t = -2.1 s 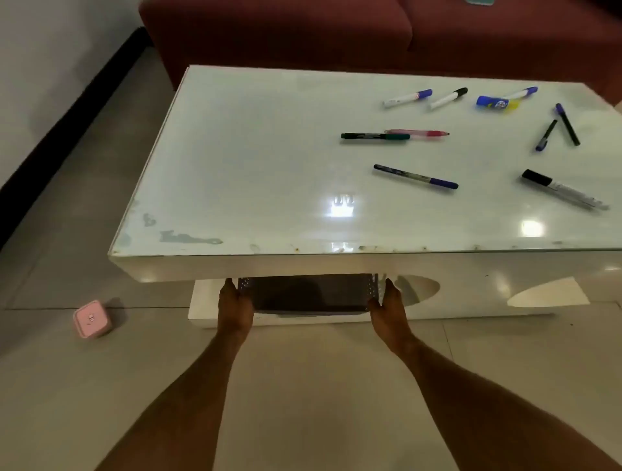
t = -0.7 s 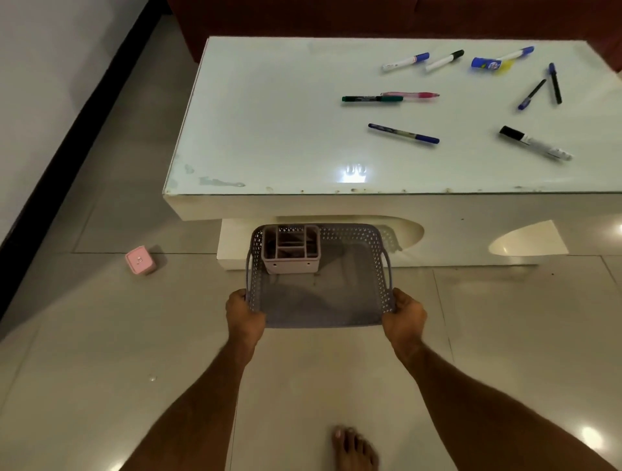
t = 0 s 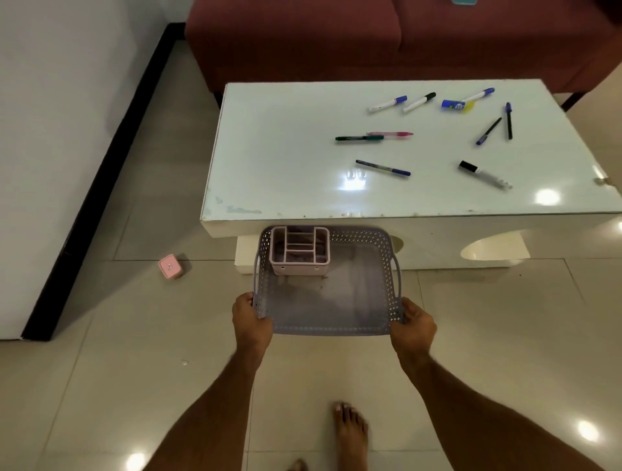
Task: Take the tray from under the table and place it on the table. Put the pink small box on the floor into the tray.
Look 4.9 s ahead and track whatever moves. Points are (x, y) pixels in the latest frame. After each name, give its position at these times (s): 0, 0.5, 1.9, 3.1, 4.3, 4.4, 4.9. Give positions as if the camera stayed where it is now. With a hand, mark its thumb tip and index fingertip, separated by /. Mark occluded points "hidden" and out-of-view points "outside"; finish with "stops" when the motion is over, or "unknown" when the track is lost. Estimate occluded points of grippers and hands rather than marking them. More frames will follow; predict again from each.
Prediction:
gray perforated plastic tray: (328, 282) (329, 263) (277, 166) (294, 147) stops
left hand: (268, 315)/(263, 300) (260, 285)/(253, 276) (215, 168)/(209, 161) (224, 147)/(213, 138) (122, 231)/(116, 236) (125, 238)/(119, 243) (151, 258)/(148, 262)
right hand: (385, 312)/(387, 306) (398, 293)/(403, 280) (331, 160)/(336, 156) (335, 134)/(349, 119) (144, 238)/(162, 217) (148, 245)/(165, 225) (168, 269)/(179, 250)

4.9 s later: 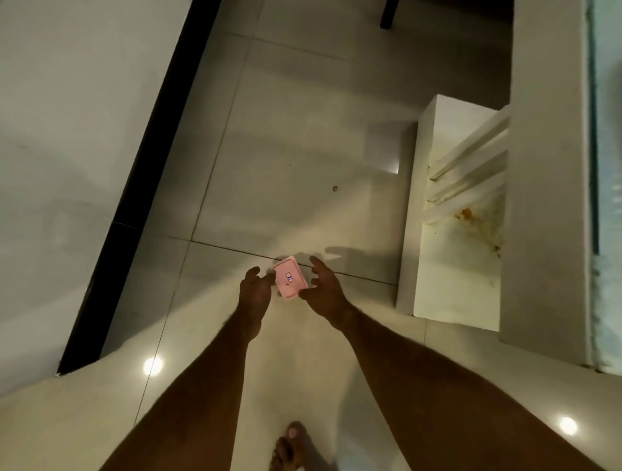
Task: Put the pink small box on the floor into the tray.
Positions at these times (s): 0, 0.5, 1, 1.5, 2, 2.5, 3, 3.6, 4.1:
small pink box: (290, 278) (293, 278) (313, 265) (447, 187) hidden outside outside outside outside
left hand: (273, 270)/(259, 267) (292, 281)/(286, 270) (311, 268)/(301, 250) (426, 194)/(390, 158) outside outside outside outside outside
right hand: (301, 295)/(313, 258) (288, 296)/(294, 273) (312, 288)/(313, 261) (447, 237)/(426, 181) outside outside outside outside outside

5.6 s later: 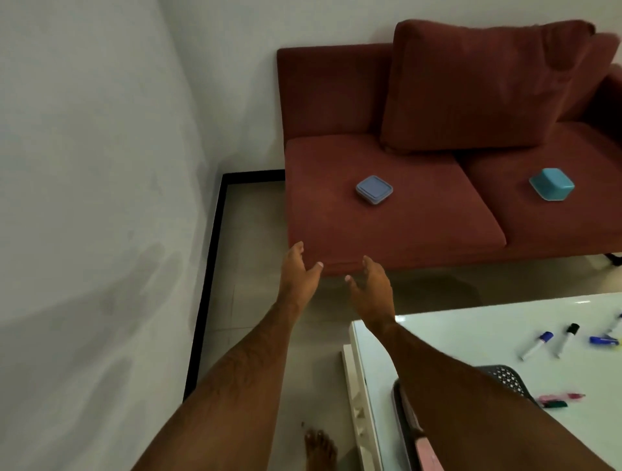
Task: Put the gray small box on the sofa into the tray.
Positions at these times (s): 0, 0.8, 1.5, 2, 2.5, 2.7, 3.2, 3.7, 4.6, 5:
small gray square box: (374, 189) (374, 189) (374, 186) (375, 188) (381, 193) (384, 201) (411, 244) (432, 300) (495, 449) (490, 468)
left hand: (322, 263)/(305, 243) (338, 183)/(325, 173) (359, 175)/(349, 173) (364, 187)/(365, 183) (370, 194)/(367, 188) (372, 203)/(369, 195) (396, 246)/(394, 238) (412, 302)/(409, 297) (475, 445)/(464, 436) outside/(462, 461)
right hand: (347, 278)/(357, 260) (360, 194)/(375, 183) (372, 189)/(393, 185) (374, 196)/(385, 186) (383, 203)/(391, 191) (387, 212)/(396, 196) (418, 258)/(426, 239) (447, 320)/(450, 295) outside/(513, 435) outside/(508, 450)

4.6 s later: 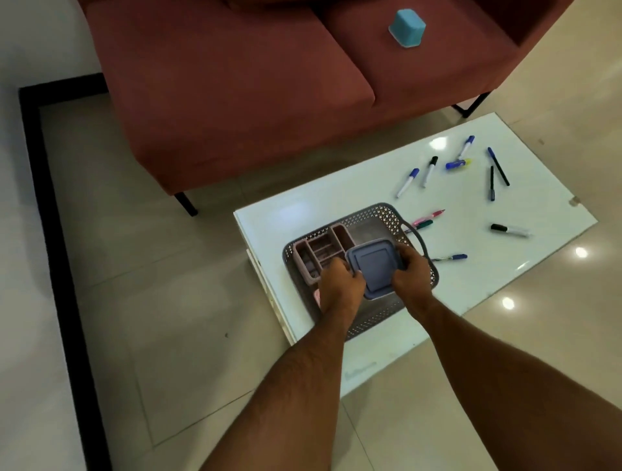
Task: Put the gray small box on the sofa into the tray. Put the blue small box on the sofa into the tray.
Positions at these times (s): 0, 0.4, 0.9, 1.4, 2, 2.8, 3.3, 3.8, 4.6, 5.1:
small gray square box: (375, 267) (374, 285) (366, 286) stops
left hand: (359, 271)/(350, 269) (364, 296)/(354, 292) (372, 305)/(358, 298) (368, 297)/(356, 296) (337, 194)/(331, 189) (266, 37)/(258, 41) outside outside outside/(396, 3) outside/(396, 0)
right hand: (398, 280)/(390, 252) (397, 293)/(390, 268) (389, 296)/(382, 272) (387, 290)/(383, 263) (369, 204)/(377, 179) (302, 66)/(324, 64) (339, 29)/(358, 33) (372, 18)/(392, 25) (406, 22)/(426, 30) (410, 22)/(431, 31)

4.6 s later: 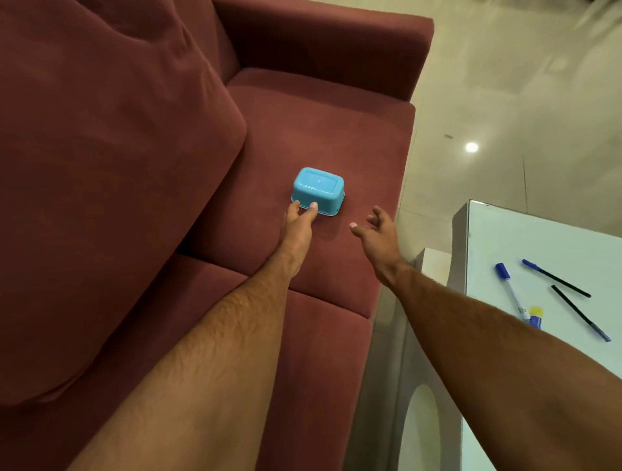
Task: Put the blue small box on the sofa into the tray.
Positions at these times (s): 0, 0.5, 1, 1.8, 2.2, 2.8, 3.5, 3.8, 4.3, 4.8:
small blue box with white lid: (318, 190) (318, 190) (321, 191) (348, 223) (394, 294) (484, 429) outside outside outside outside
left hand: (318, 202)/(305, 201) (302, 176)/(286, 177) (312, 179)/(306, 183) (323, 213)/(315, 226) (371, 289)/(375, 292) (480, 442)/(457, 435) outside outside outside outside
right hand: (350, 225)/(374, 208) (338, 205)/(365, 190) (326, 204)/(337, 190) (364, 243)/(382, 214) (425, 344)/(436, 287) outside/(553, 463) outside outside outside outside

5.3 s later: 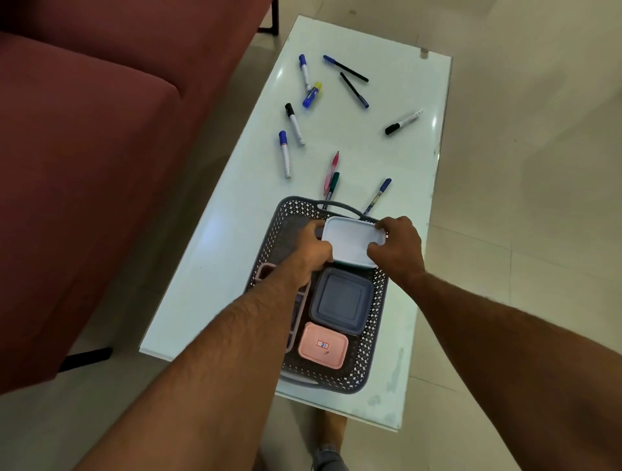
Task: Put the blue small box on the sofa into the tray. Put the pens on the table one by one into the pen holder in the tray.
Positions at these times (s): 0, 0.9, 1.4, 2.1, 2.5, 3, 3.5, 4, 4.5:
white marker with blue cap: (286, 154) (286, 154) (286, 154) (286, 154) (286, 154) (282, 144) (280, 144) (262, 141) (221, 250)
white marker with black cap: (294, 124) (294, 124) (294, 124) (294, 124) (294, 124) (293, 115) (292, 115) (280, 107) (240, 206)
left hand: (329, 260)/(330, 227) (306, 245)/(295, 224) (320, 194)/(300, 178) (307, 140)/(289, 133) (295, 146)/(282, 143) (292, 144)/(277, 145) (292, 140)/(278, 146) (276, 137)/(252, 132) (229, 242)/(186, 232)
right hand: (373, 248)/(378, 229) (370, 214)/(367, 202) (377, 177)/(371, 159) (349, 124)/(336, 108) (324, 131)/(308, 115) (312, 140)/(295, 130) (309, 132)/(300, 113) (294, 130)/(274, 68) (254, 218)/(218, 170)

